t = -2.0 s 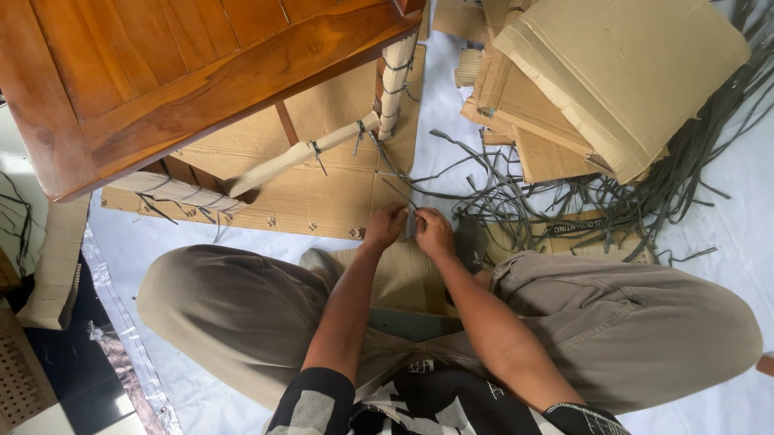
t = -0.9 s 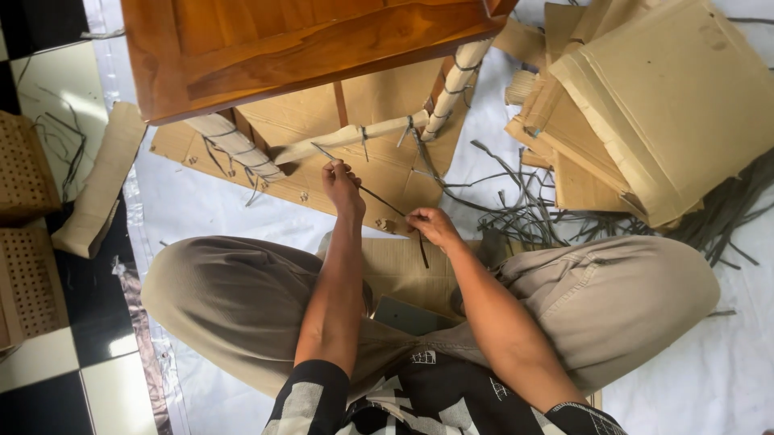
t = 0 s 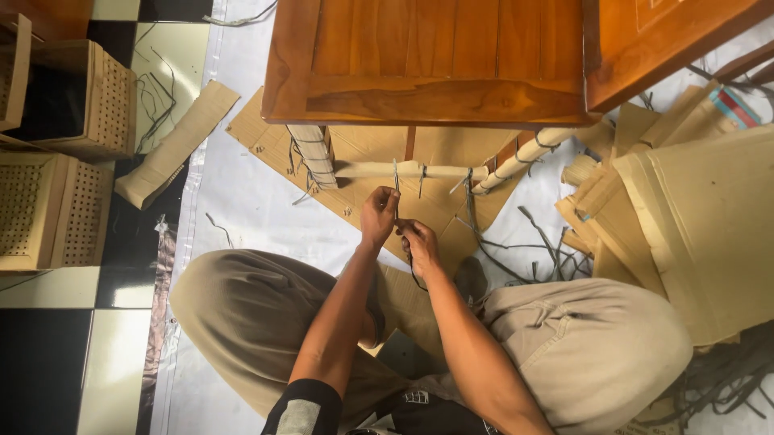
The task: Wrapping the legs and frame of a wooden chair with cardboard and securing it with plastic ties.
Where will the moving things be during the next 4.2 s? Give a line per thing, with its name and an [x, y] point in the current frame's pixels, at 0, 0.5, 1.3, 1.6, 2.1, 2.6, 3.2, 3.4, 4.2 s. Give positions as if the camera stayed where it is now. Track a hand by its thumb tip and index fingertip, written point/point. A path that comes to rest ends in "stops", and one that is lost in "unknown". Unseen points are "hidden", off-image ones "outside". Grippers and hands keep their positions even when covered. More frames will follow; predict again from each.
dark grey plastic tie: [398, 222] [401, 228] [395, 200] [392, 181] [399, 161] [400, 160] [398, 170] [397, 172] [397, 179]
left hand: [396, 195]/[398, 198] [390, 164]/[394, 158] [392, 173]/[393, 167] [397, 163]/[393, 162] [394, 166]/[395, 161] [393, 162]/[393, 165] [396, 168]/[394, 166] [395, 164]/[392, 164] [398, 168]/[400, 165]
right hand: [400, 223]/[396, 224] [400, 219]/[400, 217] [397, 176]/[399, 171] [389, 186]/[391, 189] [406, 149]/[403, 160] [410, 142]/[408, 149] [395, 179]/[401, 175] [392, 178]/[398, 166] [394, 184]/[396, 181]

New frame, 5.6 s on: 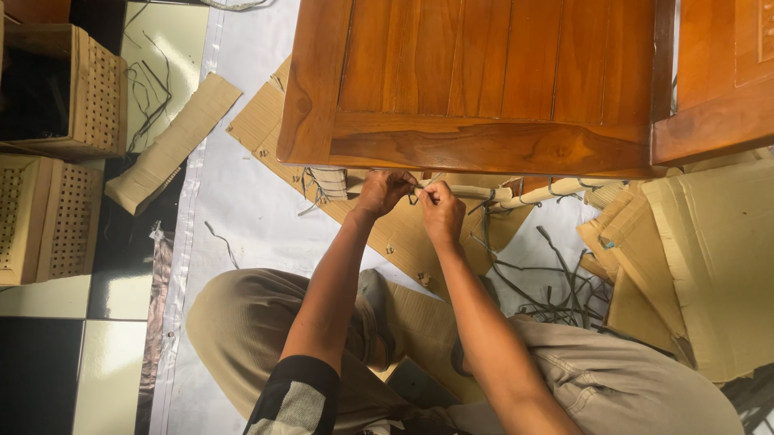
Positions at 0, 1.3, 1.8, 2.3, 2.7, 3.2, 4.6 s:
left hand: [412, 190]/[414, 186] [417, 192]/[412, 181] [404, 175]/[409, 188] [419, 188]/[417, 182] [408, 175]/[403, 175] [387, 181]/[394, 173] [412, 185]/[413, 184]
right hand: [416, 192]/[425, 194] [421, 186]/[418, 192] [420, 184]/[418, 191] [421, 183]/[420, 189] [412, 200]/[414, 200] [414, 205]/[414, 207] [414, 192]/[413, 191]

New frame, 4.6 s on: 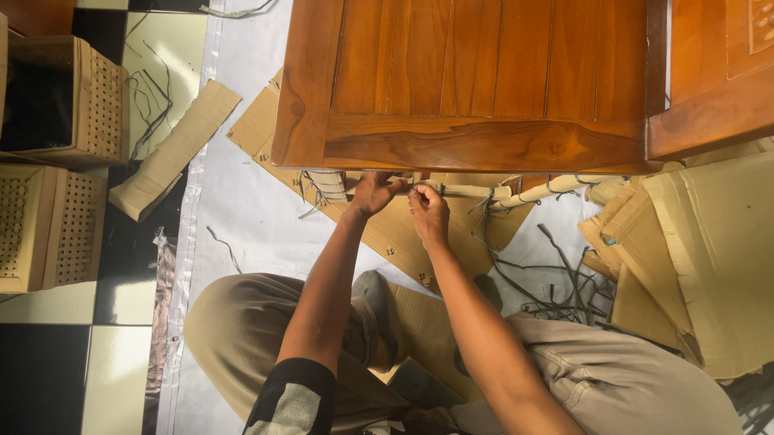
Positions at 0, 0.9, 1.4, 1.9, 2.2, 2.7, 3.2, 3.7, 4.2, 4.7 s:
left hand: [407, 184]/[409, 183] [408, 190]/[407, 186] [405, 190]/[410, 184] [412, 187]/[411, 187] [406, 179]/[401, 181] [402, 179]/[398, 179] [405, 172]/[400, 175] [413, 191]/[403, 182] [415, 194]/[407, 183] [422, 212]/[404, 176]
right hand: [411, 191]/[409, 190] [416, 190]/[412, 186] [409, 192]/[409, 187] [411, 190]/[413, 189] [406, 191]/[408, 188] [407, 205]/[408, 207] [410, 213]/[412, 216] [413, 238]/[415, 239] [419, 267]/[420, 265] [432, 277]/[432, 274]

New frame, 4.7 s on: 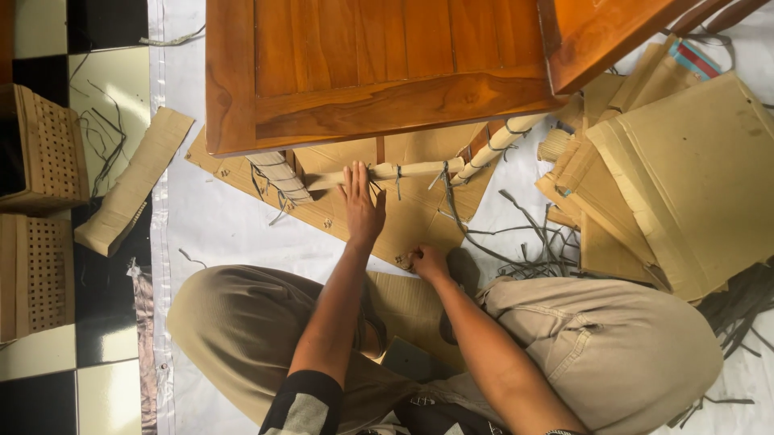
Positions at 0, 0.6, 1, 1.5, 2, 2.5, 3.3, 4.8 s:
left hand: [386, 193]/[362, 162] [421, 255]/[424, 249] [447, 263]/[451, 263] [492, 280]/[492, 280] [504, 290]/[501, 287] [509, 296]/[514, 293] [502, 284]/[505, 278] [496, 285]/[496, 276]
right hand: [411, 257]/[412, 255] [418, 277]/[419, 269] [430, 288]/[434, 278] [469, 294]/[470, 291] [502, 302]/[496, 298] [546, 303]/[541, 299] [553, 274]/[549, 265] [548, 262]/[548, 256]

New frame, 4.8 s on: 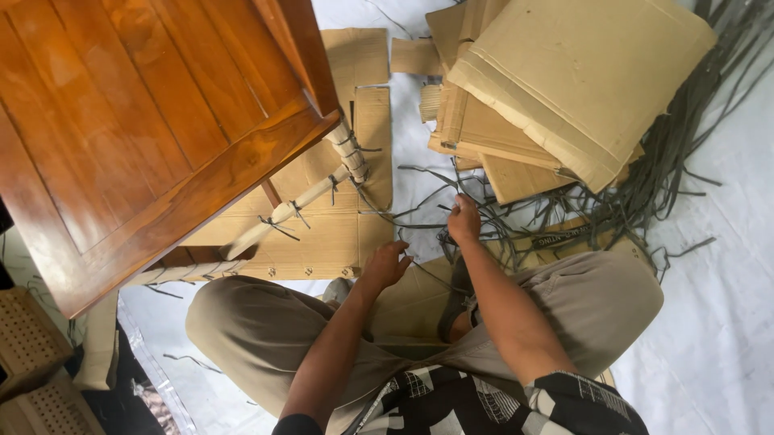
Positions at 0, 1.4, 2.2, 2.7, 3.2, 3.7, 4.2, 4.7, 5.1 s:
dark grey plastic tie: [458, 193] [293, 267] [294, 276] [246, 263] [229, 271] [238, 251] [253, 258] [233, 266] [226, 271]
left hand: [406, 258]/[407, 247] [299, 275]/[306, 277] [300, 286]/[298, 281] [203, 275]/[199, 269] [218, 250]/[205, 235] [232, 248]/[223, 239] [227, 240]/[231, 239] [200, 244]/[201, 236] [191, 253]/[187, 250]
right hand: [456, 205]/[457, 198] [298, 273]/[296, 267] [275, 264]/[282, 264] [228, 255]/[240, 251] [230, 280]/[235, 279] [233, 262]/[232, 256] [237, 244]/[240, 247] [239, 266]/[239, 263] [237, 269]/[241, 266]

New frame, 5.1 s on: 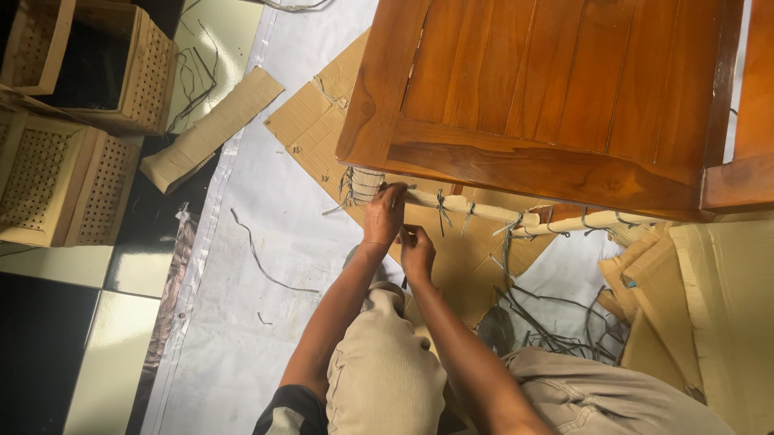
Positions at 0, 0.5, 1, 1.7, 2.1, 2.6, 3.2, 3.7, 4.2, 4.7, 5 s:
dark grey plastic tie: [402, 227] [398, 225] [405, 193] [403, 188] [409, 197] [407, 192] [404, 195] [409, 197] [404, 202] [407, 204] [413, 198]
right hand: [402, 229]/[403, 228] [401, 234]/[396, 233] [414, 176]/[409, 180] [421, 170]/[412, 174] [414, 208]/[410, 208] [398, 199]/[399, 193] [400, 209]/[393, 215] [410, 219]/[404, 206] [403, 229]/[401, 222] [408, 214]/[406, 211] [419, 200]/[422, 200]

